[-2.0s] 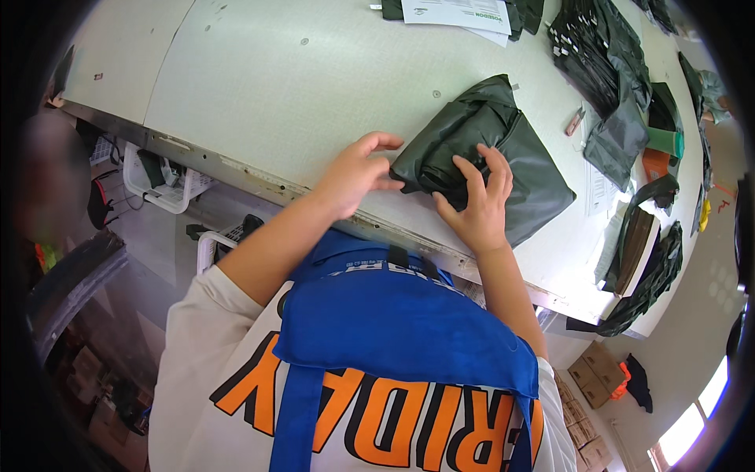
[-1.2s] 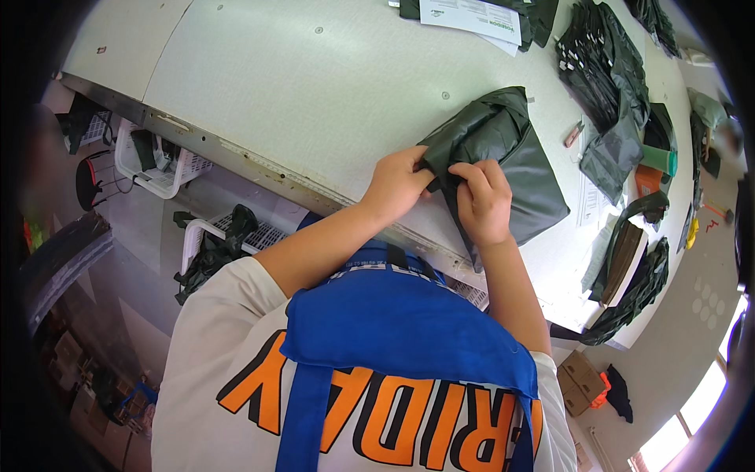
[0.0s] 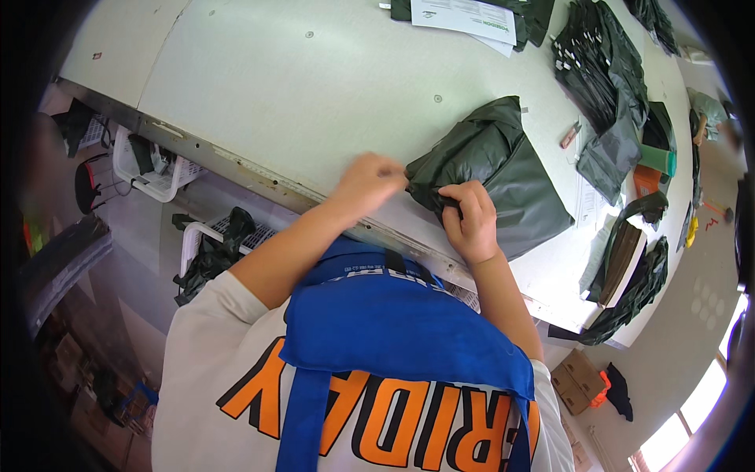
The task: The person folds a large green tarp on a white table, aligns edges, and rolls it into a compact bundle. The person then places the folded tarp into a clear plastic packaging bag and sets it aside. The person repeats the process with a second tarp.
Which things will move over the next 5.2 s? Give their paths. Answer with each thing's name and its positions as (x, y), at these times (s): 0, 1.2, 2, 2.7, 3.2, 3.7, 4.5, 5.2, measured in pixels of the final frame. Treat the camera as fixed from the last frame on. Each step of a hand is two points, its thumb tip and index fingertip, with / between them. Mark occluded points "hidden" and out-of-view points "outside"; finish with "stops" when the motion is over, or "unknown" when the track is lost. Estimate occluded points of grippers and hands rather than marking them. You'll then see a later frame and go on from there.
left hand: (409, 183)/(404, 177) (451, 169)/(454, 171) (440, 178)/(439, 177) (426, 188)/(421, 180) (430, 170)/(427, 153) (477, 172)/(471, 167) (453, 152)/(454, 149) (422, 207)/(413, 203)
right hand: (452, 205)/(446, 191) (477, 202)/(479, 174) (458, 194)/(457, 179) (434, 204)/(439, 191) (432, 207)/(439, 179) (437, 193)/(451, 158) (426, 236)/(425, 226) (464, 173)/(466, 172)

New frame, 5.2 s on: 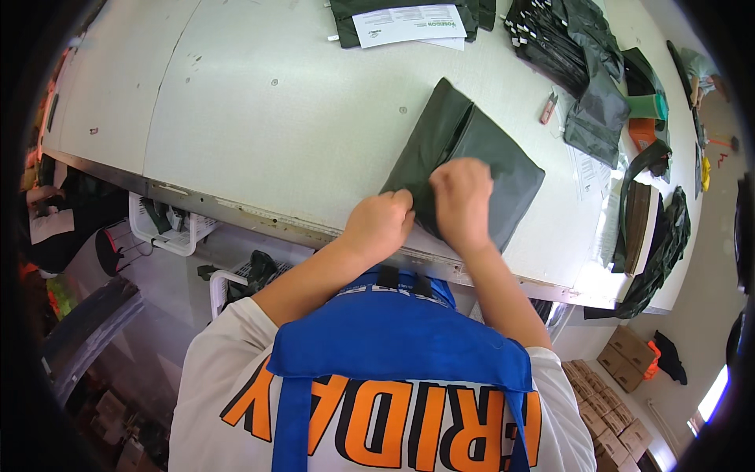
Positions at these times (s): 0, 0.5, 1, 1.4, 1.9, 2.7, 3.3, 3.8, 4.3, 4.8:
green packaged raincoat pouch: (465, 165) (484, 201) (550, 375) (562, 336) (555, 332) hidden hidden hidden hidden hidden
large dark green raincoat (tarp): hidden hidden hidden hidden hidden (322, 335) (309, 342) (299, 356) (326, 357) (252, 361)
left hand: (412, 216)/(402, 213) (431, 200)/(426, 166) (507, 393)/(528, 379) (503, 357)/(509, 344) (396, 324)/(394, 311) (340, 348)/(329, 363) (326, 353)/(324, 344) (330, 400)/(323, 387) (279, 358)/(283, 335) unknown
right hand: (443, 174)/(444, 173) (439, 219)/(478, 199) (532, 403)/(538, 395) (551, 353)/(549, 351) (480, 312)/(483, 304) (424, 298)/(425, 291) (352, 306)/(364, 299) (309, 367)/(309, 366) (334, 434)/(308, 415) (515, 231)/(488, 210)

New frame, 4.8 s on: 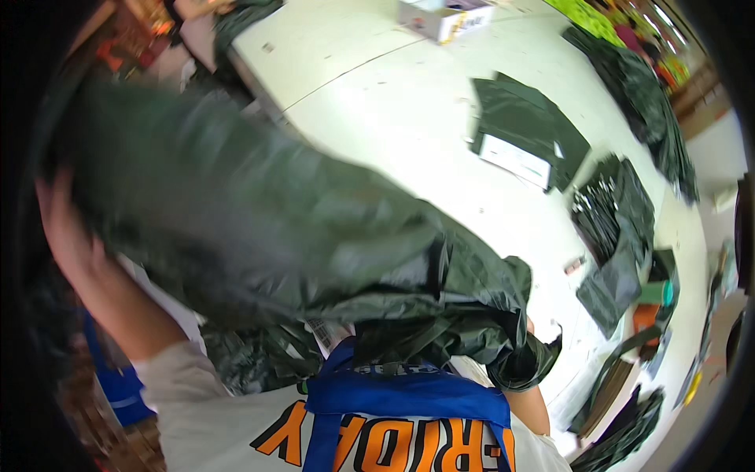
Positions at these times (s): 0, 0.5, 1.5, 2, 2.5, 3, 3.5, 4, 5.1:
large dark green raincoat (tarp): (319, 242) (719, 208) (530, 175) (523, 158) (515, 176) (515, 181) (499, 205) (496, 220) (485, 214)
left hand: (72, 143)/(64, 124) outside (451, 200)/(449, 199) (452, 217)/(466, 231) (505, 282)/(513, 271) (526, 281)/(542, 249) (419, 302)/(428, 276) (400, 283)/(412, 268) (390, 275)/(392, 265)
right hand: (517, 316)/(505, 295) (675, 238)/(686, 226) (432, 304)/(431, 292) (465, 282)/(490, 268) (524, 277)/(523, 263) (479, 294)/(532, 298) (543, 361)/(545, 349) (539, 341)/(539, 352) (481, 343)/(487, 328)

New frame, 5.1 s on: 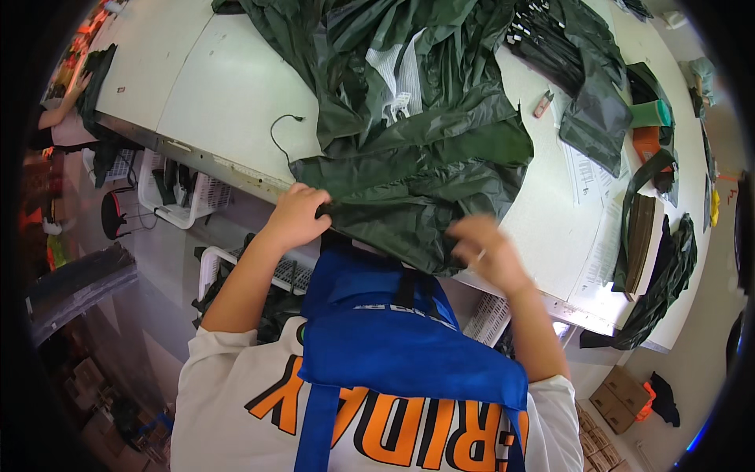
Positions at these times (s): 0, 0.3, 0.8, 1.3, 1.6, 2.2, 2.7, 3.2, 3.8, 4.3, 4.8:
large dark green raincoat (tarp): (401, 94) (408, 94) (401, 97) (402, 91) (395, 96) (397, 96) (391, 91) (391, 96) (391, 96) (390, 91) (389, 69)
small red thread snips: (543, 104) (543, 104) (543, 104) (543, 104) (543, 104) (543, 104) (550, 102) (508, 155) (456, 157) (555, 173) (555, 173)
left hand: (328, 218)/(325, 206) (336, 197)/(323, 183) (328, 202)/(315, 186) (406, 212)/(398, 174) (411, 201)/(416, 184) (376, 175)/(371, 154) (377, 165)/(369, 154) (376, 170)/(373, 165) (373, 173)/(374, 163) (376, 187)/(367, 160) (389, 232)/(392, 214)
right hand: (465, 246)/(464, 226) (507, 167)/(514, 155) (435, 276)/(418, 243) (398, 107)/(401, 109) (487, 142)/(510, 131) (398, 230)/(392, 188) (534, 100)/(554, 95) (496, 160)/(494, 143) (438, 162)/(445, 146) (437, 239)/(420, 220) (415, 200)/(418, 170)

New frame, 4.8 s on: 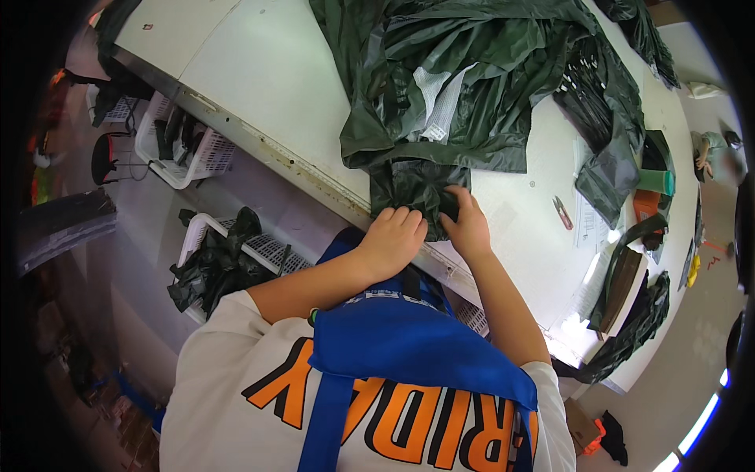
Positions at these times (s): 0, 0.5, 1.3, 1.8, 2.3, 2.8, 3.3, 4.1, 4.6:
large dark green raincoat (tarp): (446, 85) (452, 73) (460, 70) (461, 59) (469, 51) (458, 44) (453, 50) (444, 88) (446, 86)
left hand: (414, 242)/(421, 226) (417, 221)/(419, 203) (414, 184)/(406, 171) (395, 168)/(398, 154) (408, 169)/(405, 163) (394, 165)/(399, 160) (384, 180)/(388, 174) (440, 205)/(443, 199) (466, 210)/(450, 208)
right hand: (442, 217)/(452, 190) (429, 203)/(433, 194) (437, 180)/(441, 162) (445, 167)/(451, 153) (459, 180)/(464, 169) (454, 180)/(453, 163) (441, 201)/(443, 186) (481, 204)/(475, 180) (480, 201)/(478, 184)

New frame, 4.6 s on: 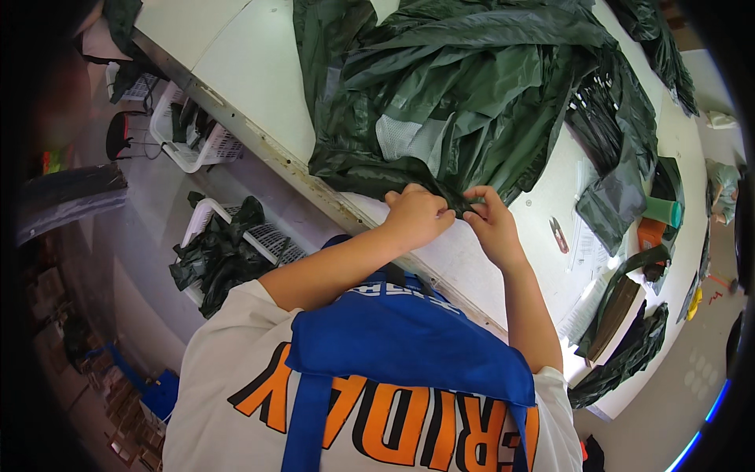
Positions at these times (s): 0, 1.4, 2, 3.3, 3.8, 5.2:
large dark green raincoat (tarp): (448, 94) (448, 100) (450, 102) (458, 114) (448, 113) (424, 106)
small red thread snips: (559, 235) (559, 235) (555, 238) (520, 208) (565, 220) (418, 176)
left hand: (454, 223)/(438, 219) (391, 185)/(395, 134) (460, 203)/(477, 198) (466, 208)/(497, 207) (329, 177)/(312, 161) (366, 187)/(375, 180)
right hand: (469, 215)/(469, 197) (488, 208)/(493, 200) (557, 249)/(568, 239) (517, 218)/(527, 202) (547, 224)/(545, 226) (407, 192)/(415, 163)

